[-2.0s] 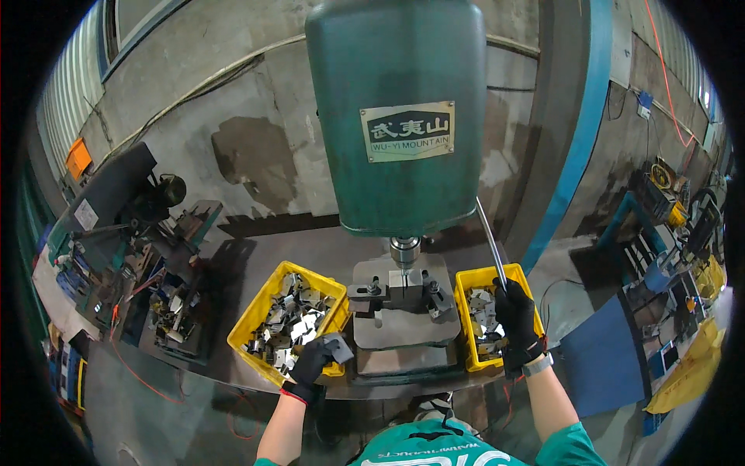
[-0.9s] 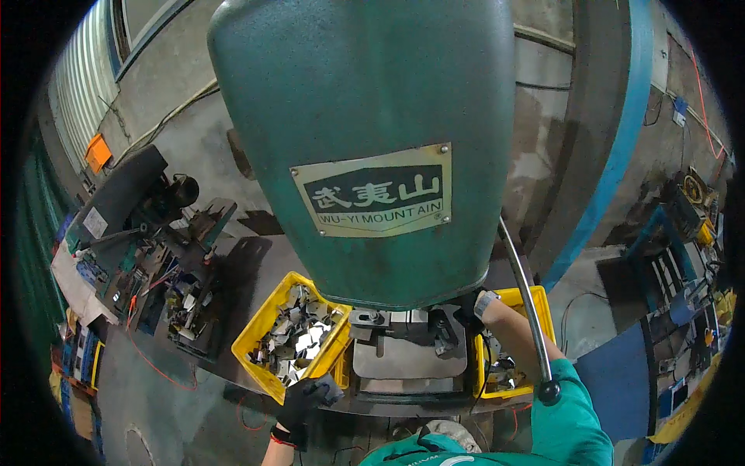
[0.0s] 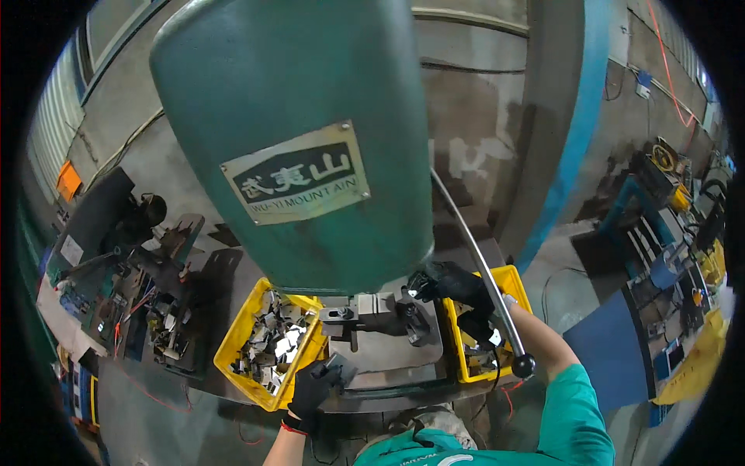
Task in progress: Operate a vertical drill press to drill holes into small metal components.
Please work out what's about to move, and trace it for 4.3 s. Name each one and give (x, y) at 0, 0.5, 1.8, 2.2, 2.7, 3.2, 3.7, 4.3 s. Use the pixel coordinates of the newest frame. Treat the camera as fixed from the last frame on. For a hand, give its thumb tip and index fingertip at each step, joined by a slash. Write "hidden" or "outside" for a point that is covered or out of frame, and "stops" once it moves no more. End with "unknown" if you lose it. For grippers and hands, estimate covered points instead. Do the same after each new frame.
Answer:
small metal hinge plate: (341, 370) (357, 362) (368, 333) (352, 352) (355, 354) (363, 331) (376, 316) (380, 310)
small metal hinge plate: (412, 291) (459, 313) hidden hidden hidden hidden hidden hidden
red air blow gun: (535, 357) (535, 357) (535, 357) (535, 357) (537, 349) (436, 375) (505, 336) (531, 356)
left hand: (337, 372)/(337, 373) (353, 365)/(355, 362) (369, 336)/(366, 335) (346, 354)/(344, 360) (357, 351)/(351, 351) (367, 334)/(363, 333) (377, 328)/(371, 329) (387, 324)/(379, 327)
right hand: (426, 267)/(414, 279) (466, 309)/(458, 303) (538, 312)/(529, 309) (538, 363)/(560, 341) (537, 343)/(542, 335) (438, 385)/(438, 368) (492, 341)/(495, 331) (531, 353)/(537, 346)

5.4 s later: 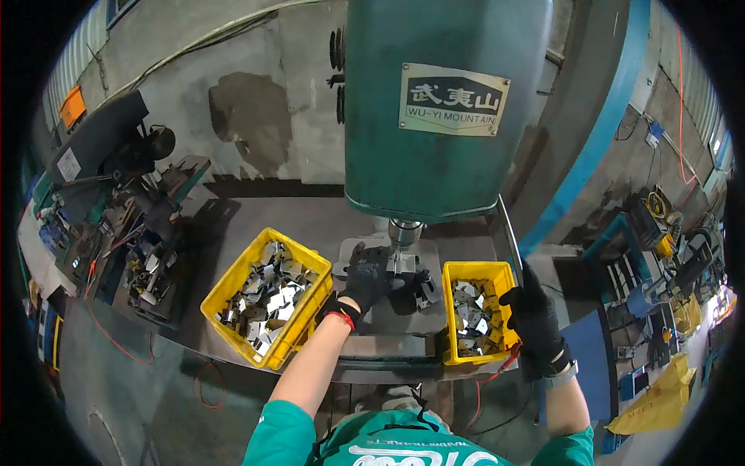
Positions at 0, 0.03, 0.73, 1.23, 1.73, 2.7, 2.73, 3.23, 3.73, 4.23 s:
steel feed lever with black ball knob: (513, 249) (514, 249) (497, 262) (494, 264) (491, 267) (497, 256) (497, 256) (508, 251) (506, 253) (502, 255)
left hand: (401, 277)/(391, 251) (401, 279)/(391, 252) (402, 278)/(393, 256) (401, 277)/(393, 253) (398, 279)/(389, 254) (396, 271)/(392, 251) (396, 271)/(393, 251) (393, 270)/(392, 251) (396, 261)/(393, 254) (396, 261)/(394, 252)
right hand: (512, 300)/(522, 265) (512, 299)/(521, 265) (491, 293)/(496, 271) (486, 294)/(492, 272) (484, 289)/(490, 269) (491, 296)/(495, 276) (491, 296)/(496, 277) (507, 296)/(511, 276) (505, 295)/(508, 277) (501, 293)/(505, 279)

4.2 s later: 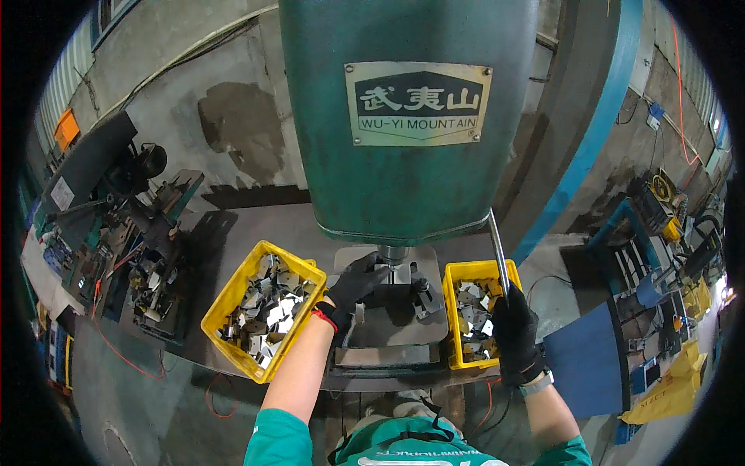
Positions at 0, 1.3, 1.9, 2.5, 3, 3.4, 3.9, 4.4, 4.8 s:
steel feed lever with black ball knob: (501, 260) (495, 267) (492, 274) (489, 266) (491, 257) (491, 255) (505, 255) (500, 251) (500, 248)
small metal hinge plate: (393, 274) (392, 275) (392, 277) (391, 276) (391, 274) (388, 274) (389, 274) (372, 299) (383, 298)
left hand: (389, 270)/(387, 260) (377, 262)/(381, 260) (374, 263)/(377, 261) (388, 265)/(393, 256) (378, 265)/(382, 267) (378, 262)/(380, 267) (376, 255)/(382, 250) (382, 319)/(376, 276) (393, 316)/(390, 278)
right hand: (501, 299)/(505, 284) (497, 299)/(495, 286) (486, 298)/(492, 281) (484, 293)/(487, 281) (487, 299)/(493, 284) (487, 304)/(493, 288) (510, 306)/(509, 293) (504, 309)/(505, 290) (504, 308)/(506, 289)

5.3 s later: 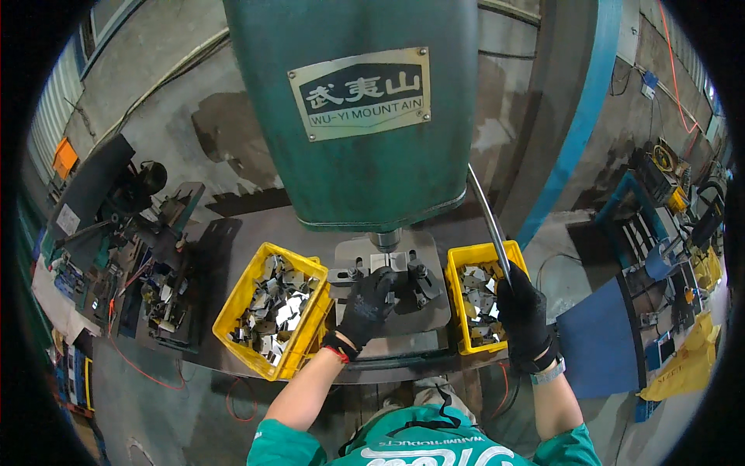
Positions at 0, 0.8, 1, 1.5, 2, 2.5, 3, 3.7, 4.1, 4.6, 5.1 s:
steel feed lever with black ball knob: (492, 227) (493, 228) (497, 233) (498, 236) (497, 240) (495, 247) (491, 252) (488, 251) (486, 240) (486, 233) (491, 232)
small metal hinge plate: (387, 277) (389, 270) (389, 268) (389, 263) stops
left hand: (392, 303)/(393, 276) (392, 288)/(388, 287) (393, 287)/(388, 288) (386, 277)/(365, 263) (390, 278)/(379, 254) (389, 272)/(377, 257) (388, 271)/(378, 256) stops
right hand: (501, 284)/(503, 265) (500, 289)/(504, 269) (502, 287)/(505, 268) (504, 285)/(505, 268) (500, 283)/(500, 272) (497, 279)/(497, 270) (487, 278)/(492, 267) (482, 275)/(487, 263) (489, 275)/(488, 264) (500, 274)/(494, 266) (495, 281)/(495, 268)

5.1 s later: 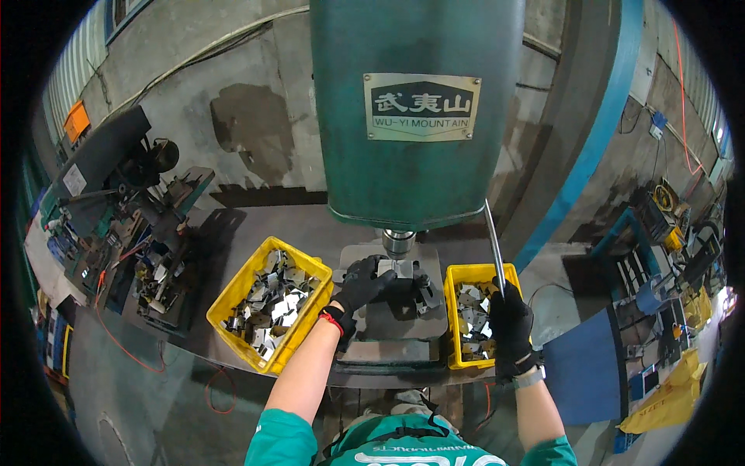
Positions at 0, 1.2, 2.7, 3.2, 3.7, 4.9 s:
steel feed lever with black ball knob: (496, 250) (499, 252) (495, 261) (495, 266) (491, 254) (515, 250)
small metal hinge plate: hidden hidden hidden (279, 335) (266, 329) (333, 329)
left hand: (390, 275)/(381, 258) (393, 268)/(389, 255) (280, 346)/(282, 331) (278, 346)/(281, 332) (259, 334)/(260, 330) (329, 332)/(334, 327)
right hand: (494, 297)/(496, 285) (502, 296)/(502, 285) (492, 294)/(497, 281) (491, 291)/(494, 281) (493, 291)/(493, 278) (510, 293)/(494, 286)

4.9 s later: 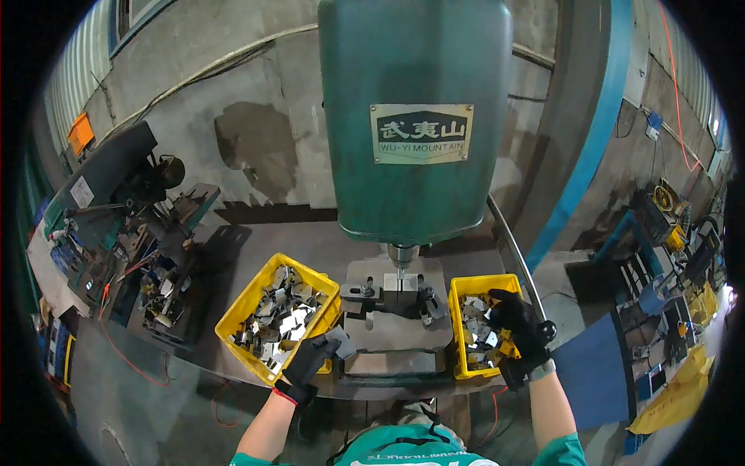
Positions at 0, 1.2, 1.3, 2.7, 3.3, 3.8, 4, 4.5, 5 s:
steel feed lever with black ball knob: (519, 261) (519, 261) (519, 261) (519, 261) (507, 254) (504, 251) (504, 253) (500, 258) (494, 266)
small metal hinge plate: (400, 282) (423, 275) (423, 273) hidden hidden hidden hidden hidden hidden
small metal hinge plate: (340, 343) (323, 371) (326, 370) (395, 299) (398, 290) (398, 288) stops
left hand: (336, 345)/(340, 340) (322, 371)/(322, 368) (323, 370)/(324, 368) (398, 307)/(392, 306) (399, 304)/(395, 307) (396, 303)/(392, 305) (395, 302)/(392, 303) (399, 301)/(385, 271) (397, 297)/(386, 271)
right hand: (510, 301)/(495, 295) (435, 252)/(422, 265) (439, 253)/(425, 266) (560, 312)/(556, 283) (514, 314)/(529, 273) (514, 307)/(520, 276) (515, 310)/(518, 278) (506, 308)/(511, 284) (496, 306)/(499, 287)

